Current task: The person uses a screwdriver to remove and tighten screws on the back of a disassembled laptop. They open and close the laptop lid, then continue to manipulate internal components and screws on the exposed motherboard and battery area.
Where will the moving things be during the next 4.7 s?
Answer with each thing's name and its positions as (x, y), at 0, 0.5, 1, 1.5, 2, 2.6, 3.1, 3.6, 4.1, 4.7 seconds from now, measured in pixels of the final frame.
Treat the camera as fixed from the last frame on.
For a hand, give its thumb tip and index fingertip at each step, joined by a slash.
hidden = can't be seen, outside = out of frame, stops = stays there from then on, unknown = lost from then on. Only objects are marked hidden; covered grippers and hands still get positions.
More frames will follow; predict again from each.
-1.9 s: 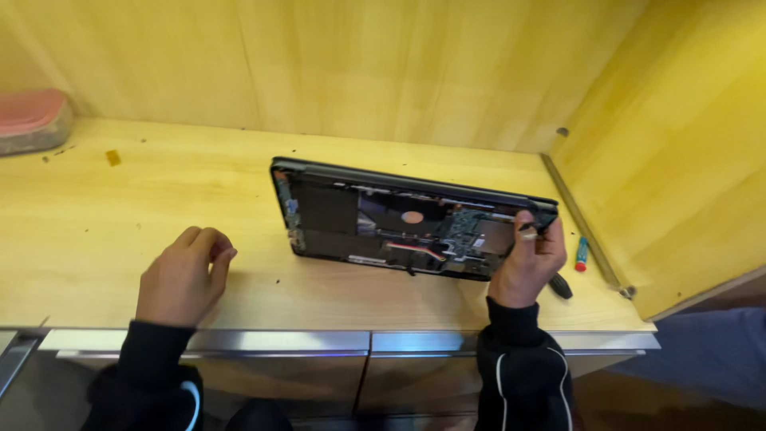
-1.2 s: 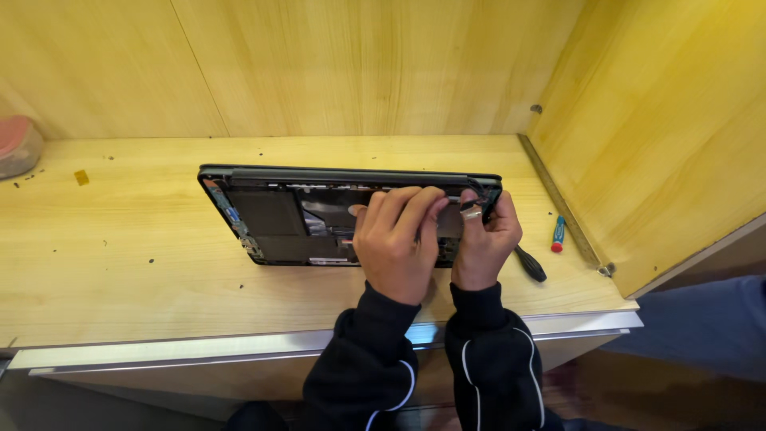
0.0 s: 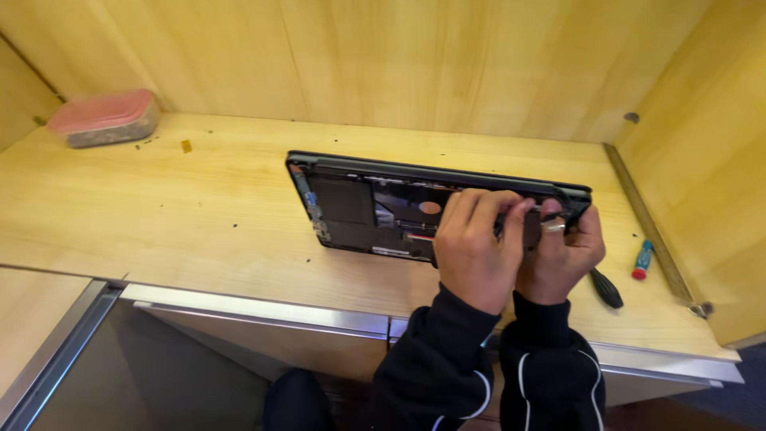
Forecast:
black laptop with exposed motherboard: (431, 215) (425, 219) (488, 210) (492, 197) (408, 213) (410, 212) (411, 207) (415, 224) (395, 249) (391, 256)
left hand: (528, 198)/(514, 203) (524, 213)/(481, 184) (473, 196)/(455, 180) (490, 188)/(477, 173) (484, 182)/(471, 163) (507, 194)/(498, 168) (502, 186)/(497, 165) (502, 183)/(495, 168) (475, 199)/(465, 190) (466, 206)/(451, 203)
right hand: (544, 201)/(550, 211) (553, 202)/(555, 208) (530, 220)/(533, 212) (532, 191)/(535, 208) (519, 185)/(522, 208) (542, 198)/(547, 220) (540, 188)/(578, 208) (530, 189)/(555, 201) (498, 196)/(515, 209) (481, 204)/(503, 226)

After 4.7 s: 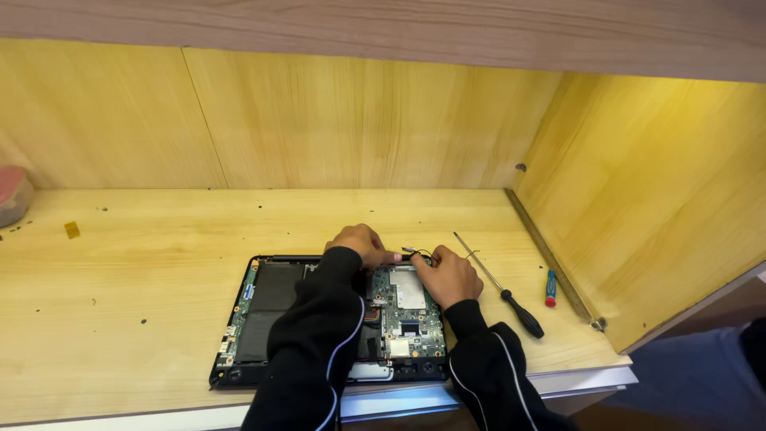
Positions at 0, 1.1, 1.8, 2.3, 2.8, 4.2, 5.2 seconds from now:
long black-handled screwdriver: (510, 299) (510, 299) (510, 299) (505, 303) (477, 299) (500, 281) (454, 246)
left hand: (398, 259)/(383, 257) (386, 263)/(388, 258) (379, 260)/(381, 255) (350, 240)/(355, 239) (366, 257)/(375, 257) (378, 255)/(381, 262) (382, 249)/(377, 253)
right hand: (412, 256)/(433, 274) (415, 261)/(431, 265) (416, 266)/(413, 241) (510, 320)/(516, 309) (490, 306)/(485, 296) (516, 290)/(510, 279) (423, 273)/(442, 265)

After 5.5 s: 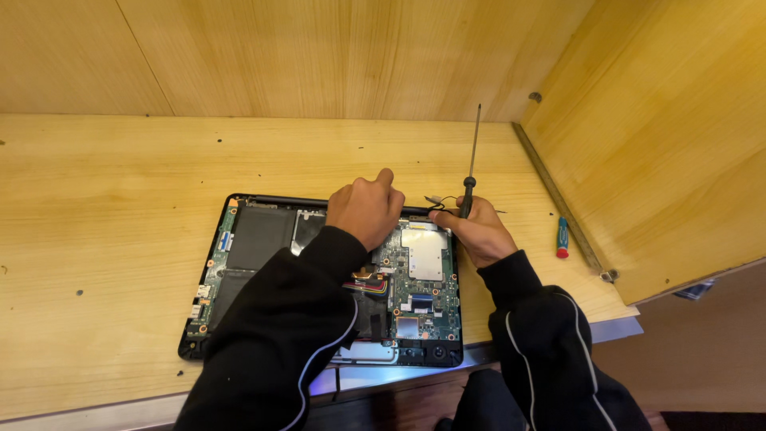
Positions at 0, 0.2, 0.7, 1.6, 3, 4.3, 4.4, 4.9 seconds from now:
black laptop with exposed motherboard: (328, 279) (327, 277) (332, 277) (303, 294) (329, 224) (330, 242) (331, 243) (338, 246)
long black-handled screwdriver: (469, 187) (467, 188) (499, 244) (510, 305) (542, 211) (564, 202) (594, 220) (621, 298)
left hand: (394, 192)/(386, 190) (398, 192)/(389, 186) (413, 157)/(401, 154) (372, 182)/(362, 184) (431, 144)/(418, 135) (453, 139)/(442, 142) (458, 143)/(447, 145) (467, 142)/(469, 146)
right hand: (435, 214)/(454, 205) (421, 213)/(441, 205) (462, 315)/(465, 262) (423, 364)/(468, 321) (473, 237)/(509, 224) (504, 230)/(532, 209) (585, 238)/(558, 234) (623, 306)/(617, 283)

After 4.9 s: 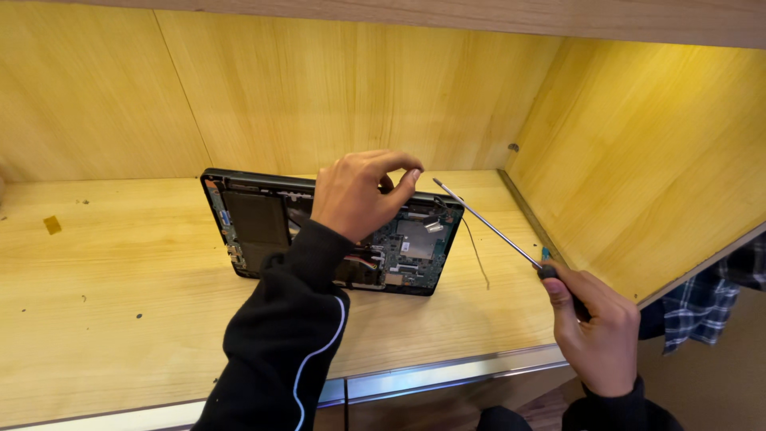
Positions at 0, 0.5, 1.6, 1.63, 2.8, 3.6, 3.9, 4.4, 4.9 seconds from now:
long black-handled screwdriver: (547, 273) (545, 266) (555, 272) (559, 274) (511, 326) (508, 324) stops
left hand: (415, 172)/(417, 176) (414, 180)/(417, 183) (410, 195)/(422, 184) (410, 194)/(422, 184) (410, 194)/(410, 192) (402, 201)/(410, 191) stops
right hand: (549, 279)/(544, 264) (544, 272)/(540, 263) (552, 276)/(546, 262) (556, 279)/(551, 265) (511, 337)/(512, 311) stops

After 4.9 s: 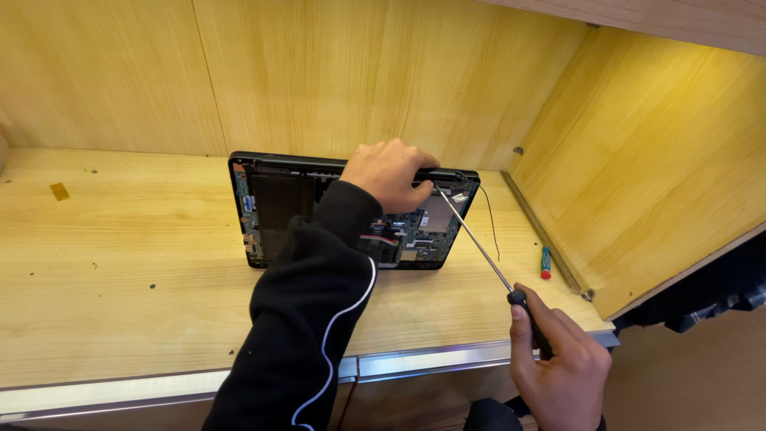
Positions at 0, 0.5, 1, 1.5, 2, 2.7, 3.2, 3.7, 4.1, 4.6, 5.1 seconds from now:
long black-handled screwdriver: (517, 298) (525, 300) (527, 303) (531, 303) (530, 303) (533, 307) (531, 308) (532, 307) (526, 304) (533, 304) (524, 298)
left hand: (426, 183)/(433, 173) (424, 183)/(433, 176) (432, 194)/(442, 179) (445, 180)/(443, 179) (444, 183)/(442, 188) (442, 180)/(444, 188) (439, 181)/(443, 189) (438, 182)/(443, 190) (432, 184)/(438, 194) (426, 182)/(453, 169) (430, 182)/(447, 170)
right hand: (518, 308)/(519, 287) (525, 311)/(532, 292) (528, 314)/(532, 294) (532, 313)/(535, 293) (532, 315)/(534, 292) (537, 315)/(540, 297) (535, 315)/(533, 294) (536, 317)/(534, 296) (530, 315)/(525, 299) (538, 318)/(540, 300) (527, 309)/(527, 290)

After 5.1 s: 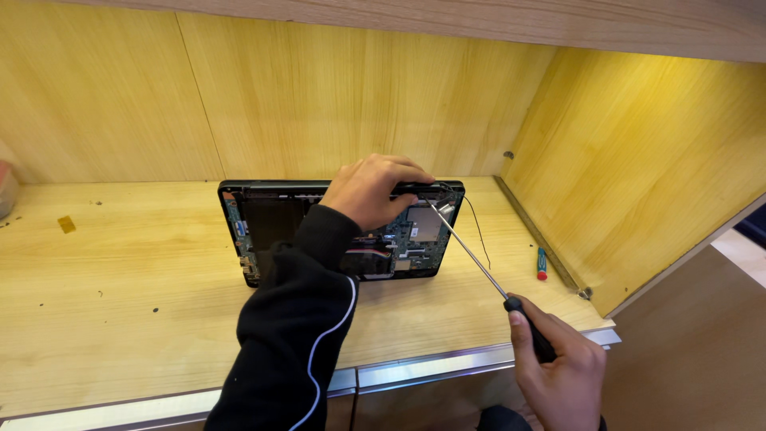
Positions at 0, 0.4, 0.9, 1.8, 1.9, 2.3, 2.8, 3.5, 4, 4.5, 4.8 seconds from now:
long black-handled screwdriver: (513, 305) (510, 303) (503, 307) (482, 287) (487, 279) (470, 289) (473, 283) (479, 275) (482, 276) (479, 277) (479, 268)
left hand: (415, 195)/(431, 182) (415, 195)/(431, 181) (416, 193)/(430, 182) (411, 197)/(418, 193) (413, 196)/(416, 195) (418, 196)/(418, 201) (420, 210)/(427, 199) (420, 212)/(422, 188) (426, 207)/(422, 181) (425, 201)/(418, 199) (428, 207)/(422, 192)
right hand: (517, 317)/(517, 297) (513, 313)/(513, 294) (505, 316)/(506, 297) (485, 304)/(495, 286) (487, 294)/(498, 283) (479, 307)/(483, 289) (489, 283)/(491, 273) (481, 319)/(524, 282) (496, 304)/(513, 292) (474, 314)/(525, 276) (486, 279)/(513, 301)

